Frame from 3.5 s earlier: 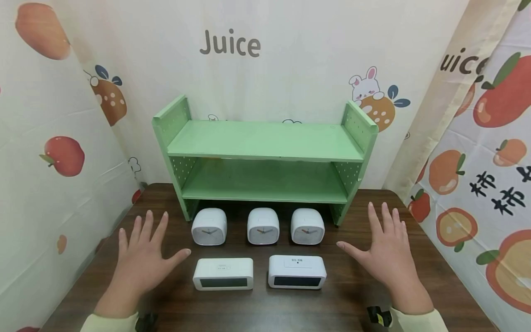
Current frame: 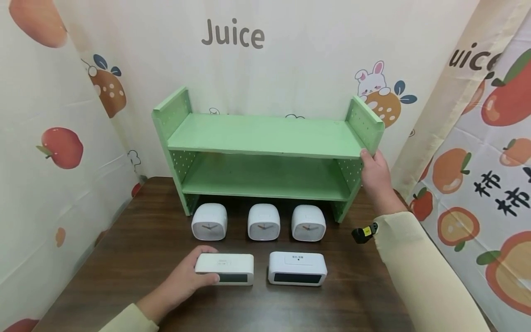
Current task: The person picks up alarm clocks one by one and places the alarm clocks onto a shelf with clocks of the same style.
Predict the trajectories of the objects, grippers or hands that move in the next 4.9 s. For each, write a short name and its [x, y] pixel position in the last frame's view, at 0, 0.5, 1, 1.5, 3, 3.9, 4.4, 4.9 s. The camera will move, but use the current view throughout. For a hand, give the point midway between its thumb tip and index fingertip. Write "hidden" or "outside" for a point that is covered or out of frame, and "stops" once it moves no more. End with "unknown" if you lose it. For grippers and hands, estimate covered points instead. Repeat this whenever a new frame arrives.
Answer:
cream-white rectangular digital alarm clock: [224, 269] [224, 270] [224, 262] [221, 241] [222, 159] [225, 118] [223, 106] [232, 109]
left hand: [217, 266] [216, 265] [215, 255] [211, 232] [211, 147] [216, 104] [215, 94] [224, 98]

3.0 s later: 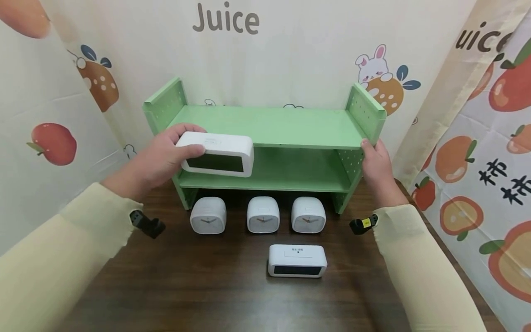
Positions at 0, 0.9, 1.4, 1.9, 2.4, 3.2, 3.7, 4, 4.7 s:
cream-white rectangular digital alarm clock: [216, 154] [217, 110] [216, 98] [225, 100] [227, 110] [224, 111] stops
left hand: [204, 141] [209, 96] [208, 85] [217, 89] [221, 97] [218, 98] [211, 90] [203, 80] [244, 114]

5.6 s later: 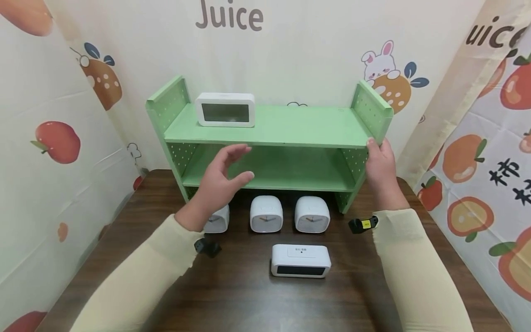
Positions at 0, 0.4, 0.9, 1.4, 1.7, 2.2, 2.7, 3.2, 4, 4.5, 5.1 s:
white rectangular digital alarm clock with black label: [301, 261] [301, 261] [301, 261] [301, 261] [301, 261] [300, 261] [304, 265] [303, 258] [302, 233] [302, 210] [302, 176]
left hand: [248, 160] [255, 188] [273, 220] [287, 249] [291, 260] [292, 260] [293, 263] [293, 256] [291, 229] [290, 205] [289, 171]

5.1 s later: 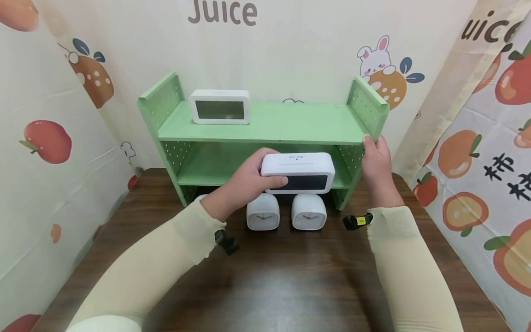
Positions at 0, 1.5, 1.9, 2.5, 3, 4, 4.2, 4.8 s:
white rectangular digital alarm clock with black label: [298, 173] [313, 115] [312, 107] stops
left hand: [285, 168] [302, 106] [301, 98] [302, 101] [303, 102] [296, 94] [291, 94] [264, 113]

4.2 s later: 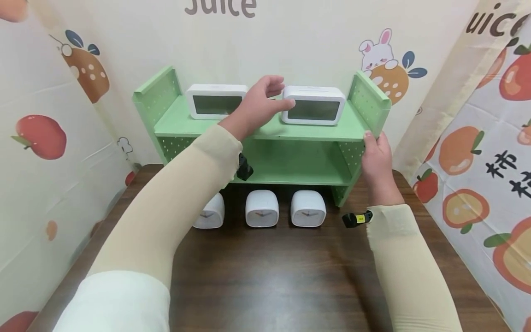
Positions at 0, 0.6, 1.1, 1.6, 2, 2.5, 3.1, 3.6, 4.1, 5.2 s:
left hand: [290, 89] [262, 110] [242, 133] [230, 154] [225, 170] [214, 182] [200, 194] [200, 204] [202, 208] [203, 207]

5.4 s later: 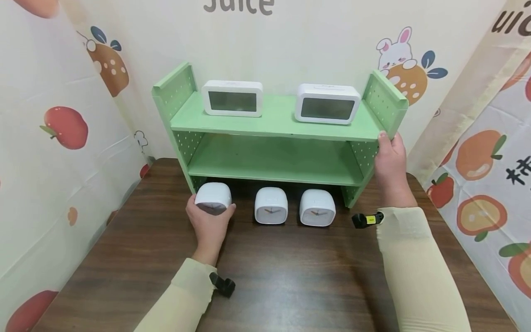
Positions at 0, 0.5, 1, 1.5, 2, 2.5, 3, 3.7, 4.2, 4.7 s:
white rounded square analog alarm clock: [213, 200] [212, 196] [211, 190] [210, 176] [213, 160] [212, 152] [218, 150] stops
left hand: [212, 200] [211, 195] [211, 190] [210, 174] [213, 157] [212, 148] [217, 148] [217, 148] [216, 148] [199, 143]

